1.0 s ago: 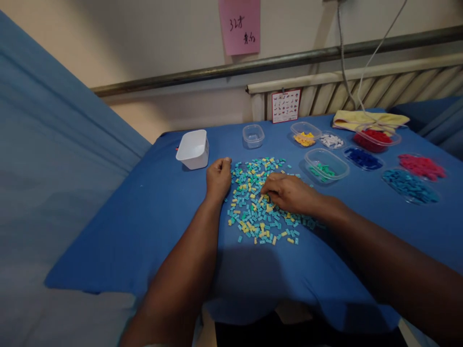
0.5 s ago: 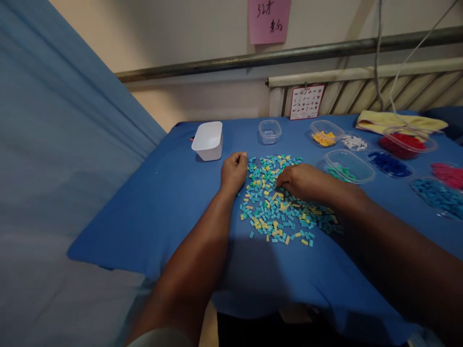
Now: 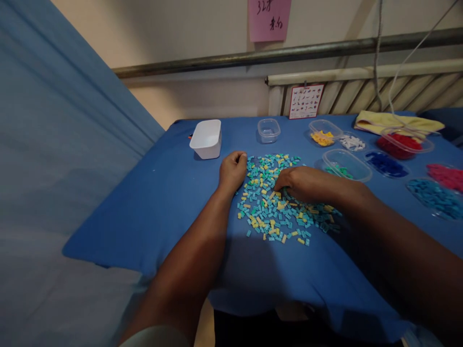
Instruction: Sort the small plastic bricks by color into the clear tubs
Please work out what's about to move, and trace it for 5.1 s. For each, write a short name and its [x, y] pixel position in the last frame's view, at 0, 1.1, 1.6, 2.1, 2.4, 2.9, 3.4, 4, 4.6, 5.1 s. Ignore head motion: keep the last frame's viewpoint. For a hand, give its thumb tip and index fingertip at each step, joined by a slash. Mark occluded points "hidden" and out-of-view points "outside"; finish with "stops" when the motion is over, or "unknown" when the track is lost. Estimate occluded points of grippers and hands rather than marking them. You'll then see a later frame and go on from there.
right hand: [289, 189]/[273, 193] [281, 186]/[278, 191] [329, 161]/[320, 160] [283, 179]/[279, 181] [274, 202]/[265, 203] [266, 204]/[258, 207] [257, 216]/[252, 220] [272, 194]/[264, 193] [323, 161]/[326, 159] [251, 215]/[238, 214]

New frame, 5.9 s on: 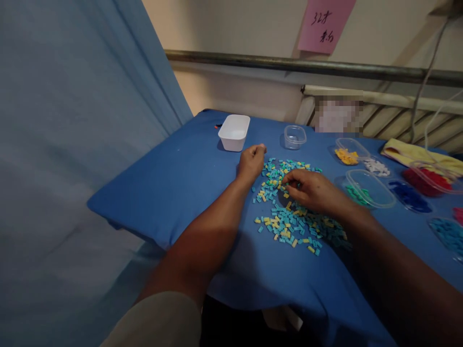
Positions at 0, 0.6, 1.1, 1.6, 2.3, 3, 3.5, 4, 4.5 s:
pile of mixed teal and yellow bricks: [295, 208] [295, 208] [295, 208] [295, 208] [295, 208] [295, 208] [295, 208] [298, 195] [304, 197]
small green brick: hidden hidden hidden [315, 182] [384, 176] hidden hidden hidden hidden
left hand: [262, 145]/[267, 153] [262, 143]/[266, 154] [264, 146]/[266, 156] [270, 159]/[272, 161] [269, 175]/[268, 176] [313, 169]/[305, 169] [343, 176]/[340, 171] [294, 200]/[291, 194] [280, 194]/[279, 183]
right hand: [287, 187]/[282, 185] [280, 182]/[272, 182] [270, 184]/[263, 187] [315, 186]/[312, 181] [383, 177]/[382, 171] [390, 171]/[368, 169] [398, 174]/[379, 163] [310, 222]/[297, 199] [321, 207]/[305, 193]

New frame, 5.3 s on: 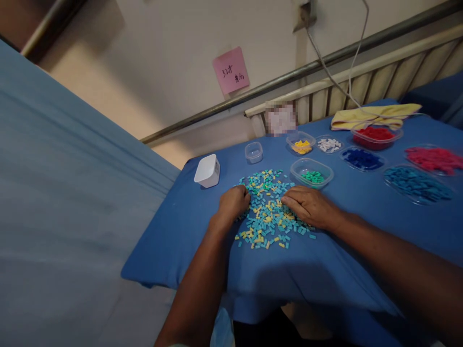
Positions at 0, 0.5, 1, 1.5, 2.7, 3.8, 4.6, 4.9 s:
left hand: [248, 195]/[247, 197] [284, 166]/[284, 168] [254, 191]/[258, 191] [250, 196]/[255, 191] [279, 169]/[283, 166] [260, 188]/[265, 189] stops

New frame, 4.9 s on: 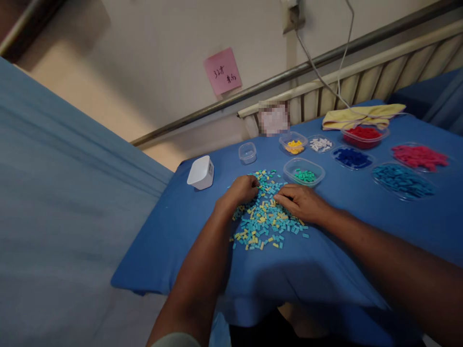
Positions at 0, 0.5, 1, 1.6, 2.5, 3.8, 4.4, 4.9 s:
left hand: [254, 191]/[259, 190] [259, 182]/[255, 178] [274, 174]/[272, 170] [272, 190]/[273, 193] [262, 189]/[264, 185] [259, 193]/[262, 194] [264, 194]/[264, 196] [268, 184]/[263, 184]
right hand: [274, 197]/[287, 206] [274, 197]/[286, 206] [270, 216]/[284, 222] [262, 239]/[280, 240] stops

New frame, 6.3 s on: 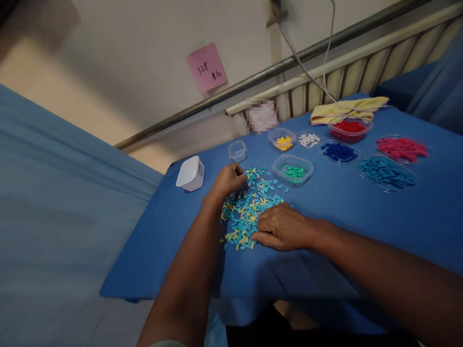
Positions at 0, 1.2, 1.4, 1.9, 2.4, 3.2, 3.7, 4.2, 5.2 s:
left hand: [244, 180]/[246, 176] [251, 172]/[250, 175] [269, 160]/[268, 166] [259, 173]/[266, 166] [258, 175]/[261, 173] [264, 169]/[266, 167] [270, 163]/[271, 162] [274, 161]/[274, 159] [235, 185]/[238, 182]

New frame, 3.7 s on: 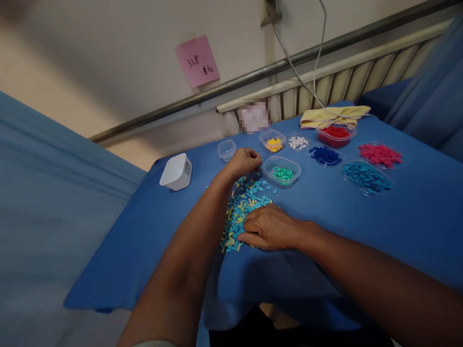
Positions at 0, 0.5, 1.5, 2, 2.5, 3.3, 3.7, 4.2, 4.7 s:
left hand: [259, 164]/[260, 164] [264, 163]/[264, 161] [224, 186]/[227, 183] [217, 184]/[219, 184] [225, 184]/[227, 184] [214, 192]/[222, 189] [229, 180]/[232, 179] [246, 169]/[249, 169] [221, 197]/[228, 193]

